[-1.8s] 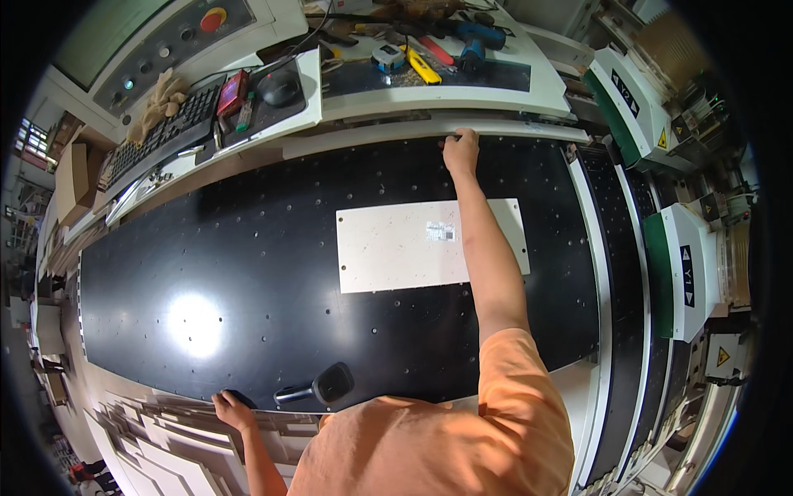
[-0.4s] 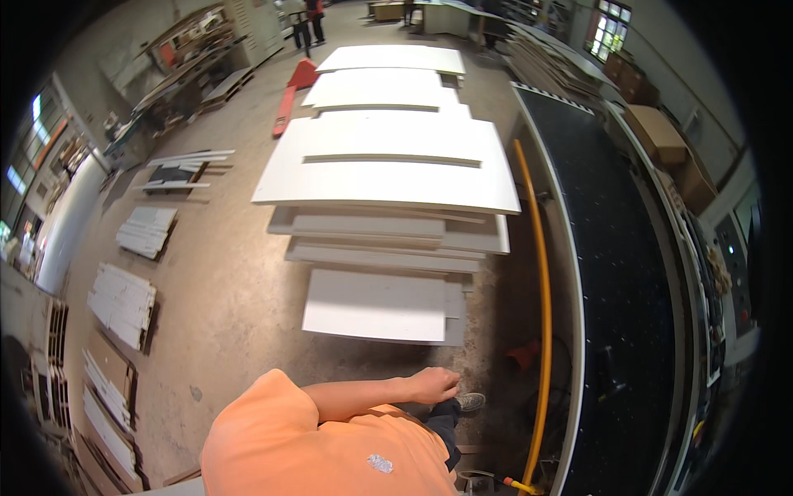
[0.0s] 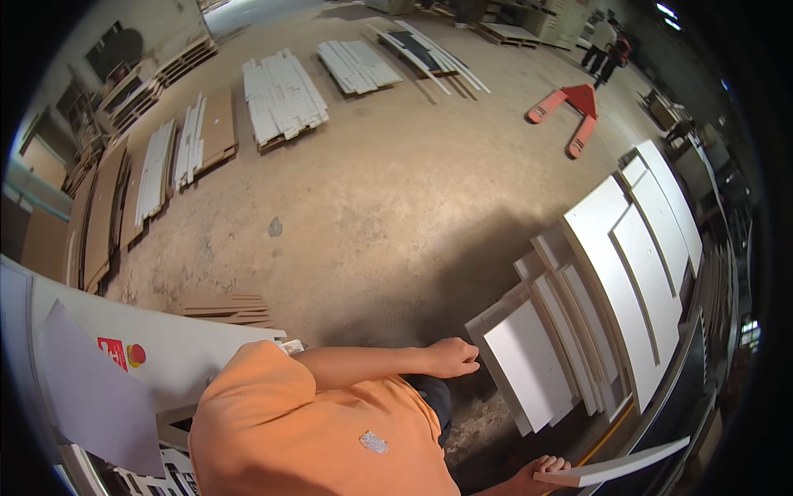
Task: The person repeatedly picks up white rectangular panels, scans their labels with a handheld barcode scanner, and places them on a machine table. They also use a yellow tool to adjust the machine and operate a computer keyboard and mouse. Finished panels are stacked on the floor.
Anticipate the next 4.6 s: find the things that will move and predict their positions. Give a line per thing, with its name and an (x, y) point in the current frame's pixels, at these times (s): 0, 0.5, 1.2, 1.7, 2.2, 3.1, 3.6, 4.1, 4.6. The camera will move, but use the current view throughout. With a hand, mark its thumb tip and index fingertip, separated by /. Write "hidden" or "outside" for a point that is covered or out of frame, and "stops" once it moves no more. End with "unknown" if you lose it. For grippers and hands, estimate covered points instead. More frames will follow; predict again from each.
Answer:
small white panel with drilled holes: (616, 466) (378, 190) (240, 127) (252, 107) (253, 101) (261, 117) (261, 117) hidden hidden
left hand: (477, 366)/(464, 364) (355, 196)/(360, 208) (231, 134)/(235, 143) (191, 196)/(193, 198) (194, 195)/(198, 204) (212, 167)/(209, 173) (289, 153)/(288, 153) (348, 261)/(355, 265) (439, 346)/(443, 341)
right hand: (567, 485)/(565, 467) (398, 221)/(402, 223) (253, 123)/(254, 129) (256, 108)/(258, 113) (257, 111)/(257, 114) (273, 146)/(279, 150) (251, 112)/(257, 115) (361, 228)/(364, 235) (307, 353)/(304, 347)

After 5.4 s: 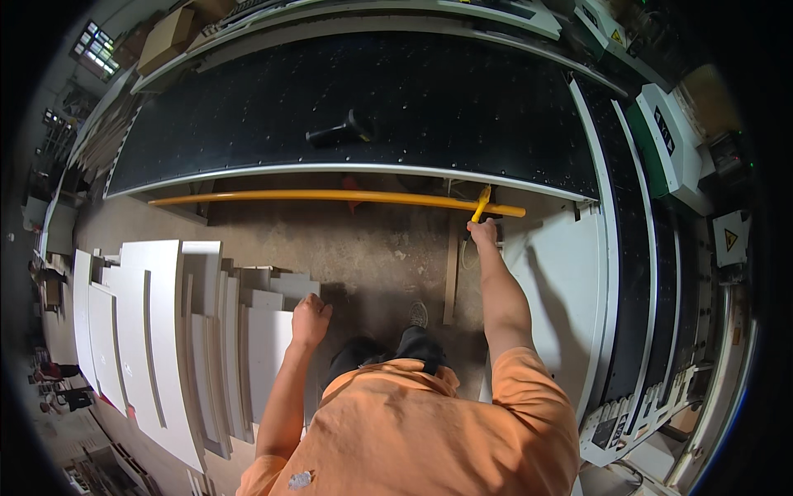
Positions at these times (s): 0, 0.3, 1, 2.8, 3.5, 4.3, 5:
black handheld barcode scanner: (343, 130) (343, 130) (359, 116) (229, 279) (161, 422) (231, 415) (250, 195)
yellow air blow gun: (480, 208) (512, 209) (543, 224) hidden hidden hidden hidden
long narrow white strip: hidden hidden hidden (238, 123) (192, 131) stops
white rectangular labelled panel: (134, 332) (134, 332) (134, 332) (134, 332) (148, 342) (229, 290) (312, 153)
left hand: (328, 307)/(320, 307) (325, 185)/(315, 175) (360, 131)/(348, 126) (236, 268)/(237, 274) (158, 417)/(165, 417) (230, 412)/(228, 409) (247, 185)/(250, 190)
right hand: (469, 223)/(485, 221) (505, 214)/(504, 218) (555, 252)/(538, 251) (260, 127)/(256, 117) (150, 274)/(150, 251) (254, 196)/(263, 190) (390, 143)/(395, 140)

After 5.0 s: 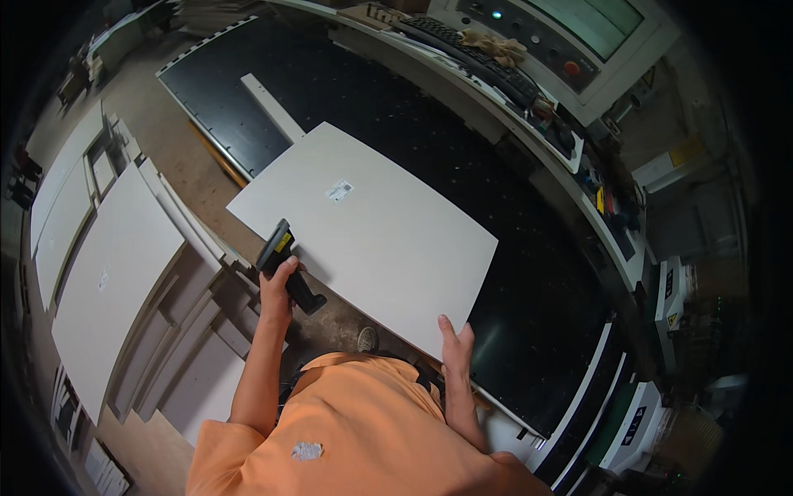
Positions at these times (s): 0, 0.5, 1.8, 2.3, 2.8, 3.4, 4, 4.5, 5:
black handheld barcode scanner: (284, 262) (395, 236) (507, 137) (507, 137) (507, 137) (507, 137) (507, 137) (363, 282) (240, 262)
white rectangular labelled panel: (365, 236) (368, 199) (368, 199) (368, 199) (368, 199) (368, 199) (379, 183) (374, 196) (359, 191)
left hand: (289, 260)/(287, 255) (409, 251)/(386, 251) (492, 133)/(503, 154) (475, 135)/(489, 163) (500, 136)/(486, 169) (496, 225)/(478, 211) (415, 259)/(405, 257) (373, 286)/(372, 286) (268, 258)/(283, 260)
right hand: (442, 317)/(447, 310) (454, 268)/(458, 276) (553, 139)/(561, 131) (553, 138)/(562, 130) (552, 138)/(560, 129) (564, 132)/(578, 126) (483, 233)/(497, 217) (467, 248)/(484, 235) (392, 266)/(401, 249)

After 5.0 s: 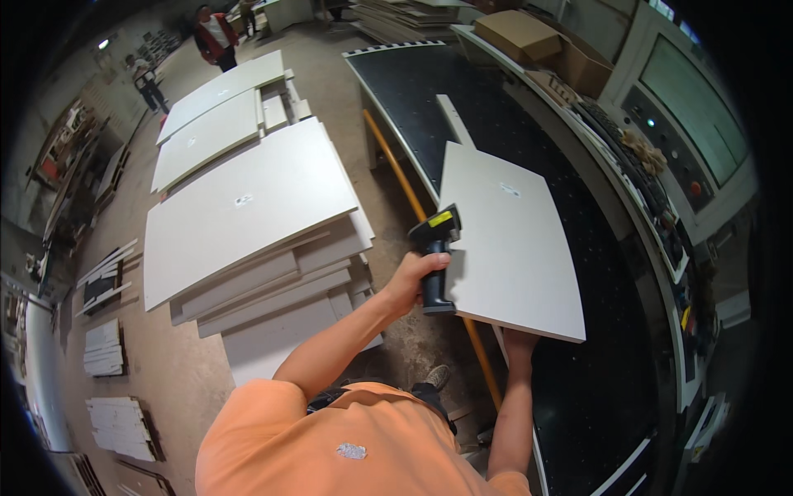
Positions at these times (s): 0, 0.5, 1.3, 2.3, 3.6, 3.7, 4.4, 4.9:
black handheld barcode scanner: (436, 248) (426, 248) (336, 397) (76, 415) (71, 427) (75, 431) (104, 477) (81, 445)
long narrow white strip: (461, 131) (478, 361) (567, 394) (245, 312) (122, 376) (121, 378) (123, 420) hidden
white rectangular labelled panel: (511, 238) (489, 223) (451, 302) (172, 322) (103, 430) (103, 432) (82, 436) (91, 431)
left hand: (446, 257)/(448, 265) (441, 251)/(439, 261) (367, 384)/(378, 358) (145, 427)/(142, 412) (95, 438)/(99, 440) (97, 442)/(101, 444) (93, 464)/(98, 467) (78, 442)/(84, 446)
right hand: (511, 313)/(523, 302) (473, 430)/(490, 423) (512, 456)/(516, 451) (182, 407)/(188, 384) (107, 385)/(110, 382) (106, 387)/(109, 382) (125, 417)/(126, 411) (85, 401)/(91, 403)

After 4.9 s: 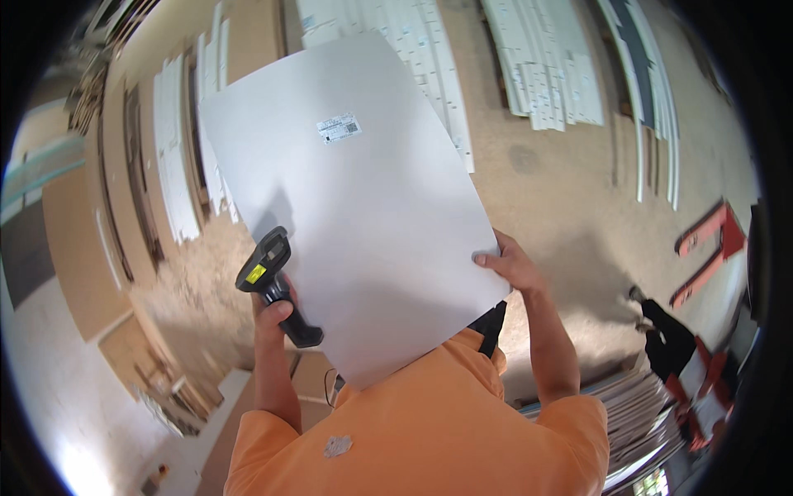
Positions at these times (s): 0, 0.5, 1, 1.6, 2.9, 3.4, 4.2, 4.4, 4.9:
black handheld barcode scanner: (273, 279) (336, 200) (549, 138) (629, 127) (638, 130) (595, 116) (609, 93) (629, 135) (659, 153)
white rectangular labelled panel: (353, 205) (469, 216) (579, 230) (579, 174) (653, 195) (669, 143) outside outside outside
white cigarette: hidden hidden (703, 325) (650, 290) (618, 234) hidden hidden hidden hidden
left hand: (285, 304)/(283, 279) (340, 228)/(344, 199) (551, 136)/(540, 138) (629, 134)/(622, 134) (644, 143)/(630, 151) (604, 123)/(596, 133) (621, 95)/(614, 106) (640, 135)/(634, 148) (675, 161)/(669, 171)
right hand: (474, 259)/(467, 232) (517, 307)/(519, 282) (601, 285)/(586, 278) (669, 310)/(665, 304) (636, 241)/(627, 241) (664, 192)/(662, 203) (618, 37)/(629, 42) (608, 30)/(619, 35) (624, 96)/(613, 79)

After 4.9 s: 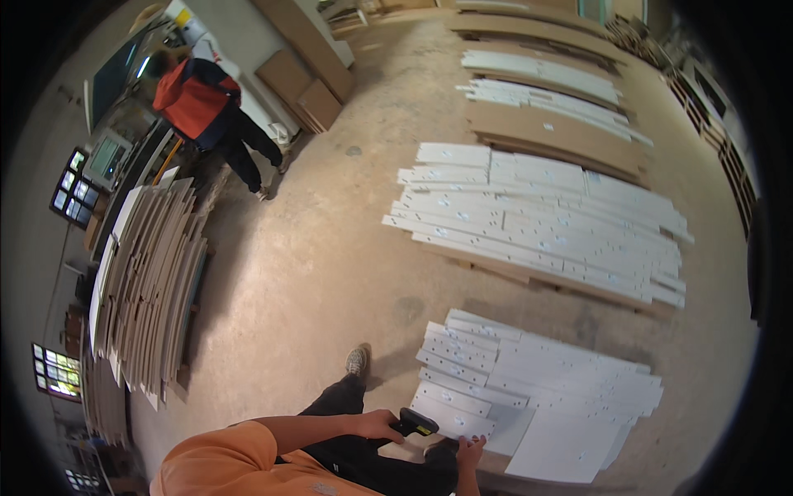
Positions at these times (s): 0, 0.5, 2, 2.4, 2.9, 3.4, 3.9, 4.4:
black handheld barcode scanner: (411, 425) (255, 273) (168, 189) (147, 209) (113, 260) (113, 261) (115, 241) (117, 220)
white squarish labelled panel: hidden hidden (104, 258) (104, 258) (104, 258) (104, 258) (108, 250) (119, 203)
white cigarette: hidden (321, 271) (169, 197) (150, 231) (125, 292) (130, 279) (125, 261) (121, 244)
left hand: (401, 439)/(390, 435) (254, 282)/(265, 291) (170, 187)/(172, 188) (151, 203)/(152, 207) (116, 255)/(120, 257) (113, 256)/(117, 257) (118, 235)/(119, 237) (118, 216)/(119, 218)
right hand: (462, 439)/(480, 436) (303, 288)/(312, 276) (217, 185)/(219, 181) (196, 184)/(195, 183) (153, 185)/(153, 185) (130, 214)/(130, 216) (119, 239)/(124, 242) (139, 181)/(140, 186)

